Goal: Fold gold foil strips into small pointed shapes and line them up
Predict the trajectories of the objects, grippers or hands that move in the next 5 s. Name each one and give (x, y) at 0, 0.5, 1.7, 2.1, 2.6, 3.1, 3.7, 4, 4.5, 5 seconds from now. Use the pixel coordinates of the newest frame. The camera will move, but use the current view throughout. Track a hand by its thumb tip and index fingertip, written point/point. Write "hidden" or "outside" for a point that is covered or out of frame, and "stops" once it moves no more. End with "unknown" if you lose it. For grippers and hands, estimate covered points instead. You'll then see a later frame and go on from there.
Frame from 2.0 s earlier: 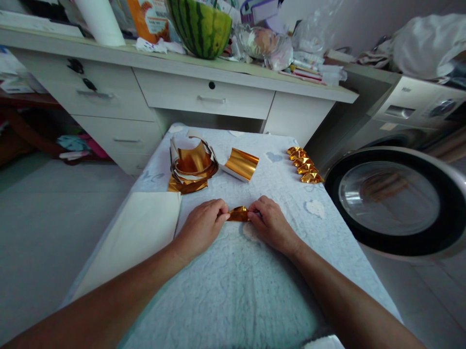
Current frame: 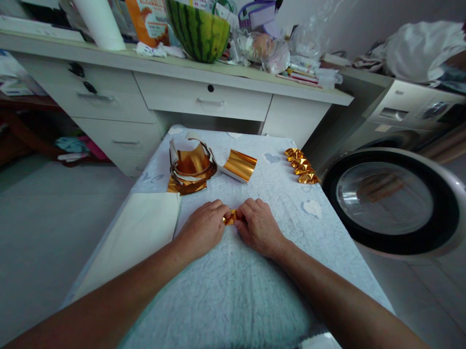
left hand: (221, 219)/(228, 223) (229, 222)/(229, 223) (220, 219)/(231, 220) (219, 220)/(231, 219) (219, 220)/(231, 219) (220, 219)/(232, 220) (228, 222)/(233, 217) (227, 212)/(234, 213) (223, 213)/(233, 211) (223, 214)/(230, 217)
right hand: (236, 222)/(239, 220) (236, 221)/(239, 219) (239, 217)/(240, 212) (245, 216)/(246, 203) (251, 216)/(251, 203) (241, 224)/(235, 217) (242, 220)/(235, 217) (247, 215)/(240, 213) (250, 217)/(245, 216) (251, 213)/(251, 220)

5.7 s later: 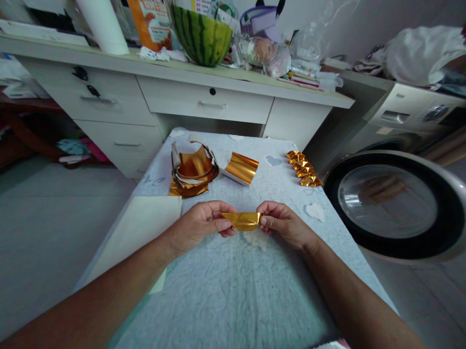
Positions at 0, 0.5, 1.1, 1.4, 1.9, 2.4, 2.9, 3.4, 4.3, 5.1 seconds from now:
small folded gold foil piece: (242, 221) (244, 224) (243, 226) (244, 226) (244, 231) (245, 229) (245, 220) (241, 220) stops
left hand: (233, 223)/(235, 216) (234, 224)/(230, 226) (232, 229)/(230, 225) (234, 228)/(231, 225) (237, 234)/(231, 233) (237, 233)/(231, 226) (229, 224)/(235, 229) (232, 222)/(235, 214) (232, 218)/(235, 219) (232, 218)/(235, 220)
right hand: (259, 220)/(258, 219) (261, 228)/(259, 228) (258, 231)/(257, 231) (257, 231)/(257, 233) (257, 234)/(258, 233) (254, 230)/(258, 222) (255, 217)/(255, 210) (252, 218)/(254, 219) (250, 221)/(247, 223) (253, 219)/(249, 221)

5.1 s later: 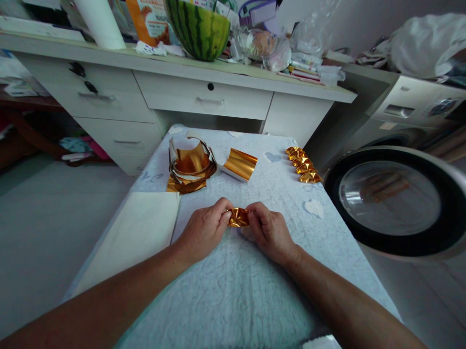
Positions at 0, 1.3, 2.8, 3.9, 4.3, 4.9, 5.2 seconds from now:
small folded gold foil piece: (238, 218) (236, 221) (239, 219) (261, 199) (301, 187) (312, 187) (315, 187)
left hand: (229, 214)/(232, 216) (228, 215)/(233, 215) (228, 215)/(234, 211) (229, 210)/(231, 198) (229, 216)/(232, 201) stops
right hand: (251, 215)/(246, 217) (245, 218)/(241, 221) (246, 216)/(242, 210) (273, 196)/(271, 188) (312, 186)/(311, 185) (326, 189)/(325, 189) (330, 188)/(331, 182)

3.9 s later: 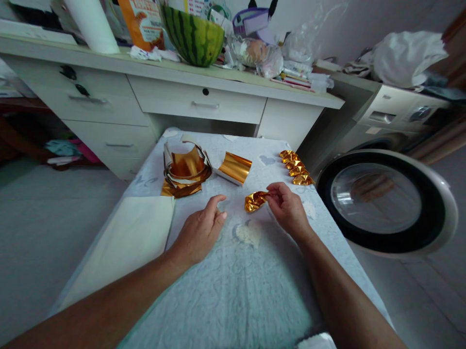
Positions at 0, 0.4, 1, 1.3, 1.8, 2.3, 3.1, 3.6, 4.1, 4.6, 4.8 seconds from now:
small folded gold foil piece: (256, 202) (294, 189) (305, 189) (307, 188) stops
gold foil sheet with white back: hidden hidden hidden hidden hidden hidden (237, 167) (239, 169) (235, 175) stops
left hand: (224, 213)/(226, 201) (224, 219)/(227, 204) (223, 220)/(228, 206) (223, 221)/(228, 207) (224, 223)/(228, 215) (224, 226)/(230, 225) stops
right hand: (267, 198)/(265, 191) (305, 188)/(303, 188) (318, 191)/(317, 190) (322, 190)/(323, 184) (279, 186)/(275, 185) (242, 195)/(241, 190) (242, 185)/(241, 188) (247, 180)/(245, 190) (244, 185)/(243, 187) (248, 182)/(246, 191) (251, 183)/(248, 188)

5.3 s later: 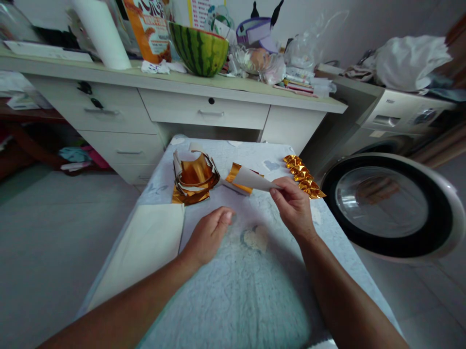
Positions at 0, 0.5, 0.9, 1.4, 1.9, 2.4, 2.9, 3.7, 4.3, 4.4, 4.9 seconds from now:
gold foil sheet with white back: (253, 179) (236, 216) (240, 218) (243, 221) (243, 224) (241, 224) (238, 226) (237, 227) (240, 223) stops
left hand: (231, 213)/(236, 218) (222, 203)/(223, 203) (222, 205)/(222, 209) (227, 210)/(226, 217) (224, 221)/(231, 212) (235, 243)/(231, 241) (226, 225)/(222, 229) (223, 227)/(226, 223) (228, 219)/(223, 220) (228, 219)/(223, 222) (229, 218)/(226, 225)
right hand: (272, 190)/(267, 189) (261, 224)/(252, 226) (254, 222)/(257, 204) (260, 217)/(259, 215) (264, 218)/(257, 214) (259, 233)/(256, 239) (252, 223)/(257, 225) (251, 223)/(251, 216) (256, 214)/(258, 218) stops

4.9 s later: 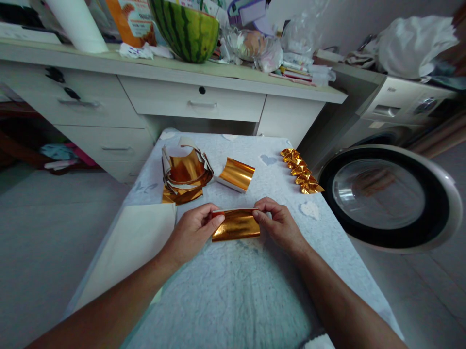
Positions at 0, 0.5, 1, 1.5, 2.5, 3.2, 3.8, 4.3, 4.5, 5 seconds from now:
left hand: (224, 216)/(221, 223) (225, 218)/(222, 223) (223, 219)/(223, 223) (223, 222)/(223, 227) (227, 232)/(231, 238) (234, 237)/(240, 228) (236, 259)/(244, 240) (237, 262)/(242, 247) (238, 267)/(243, 248) (248, 270)/(255, 241)
right hand: (253, 211)/(255, 219) (253, 212)/(255, 218) (253, 212)/(254, 218) (252, 216)/(252, 220) (249, 217)/(253, 215) (251, 219)/(241, 224) (245, 229)/(243, 223) (246, 237)/(242, 223) (250, 229)/(242, 223) (251, 221)/(242, 222)

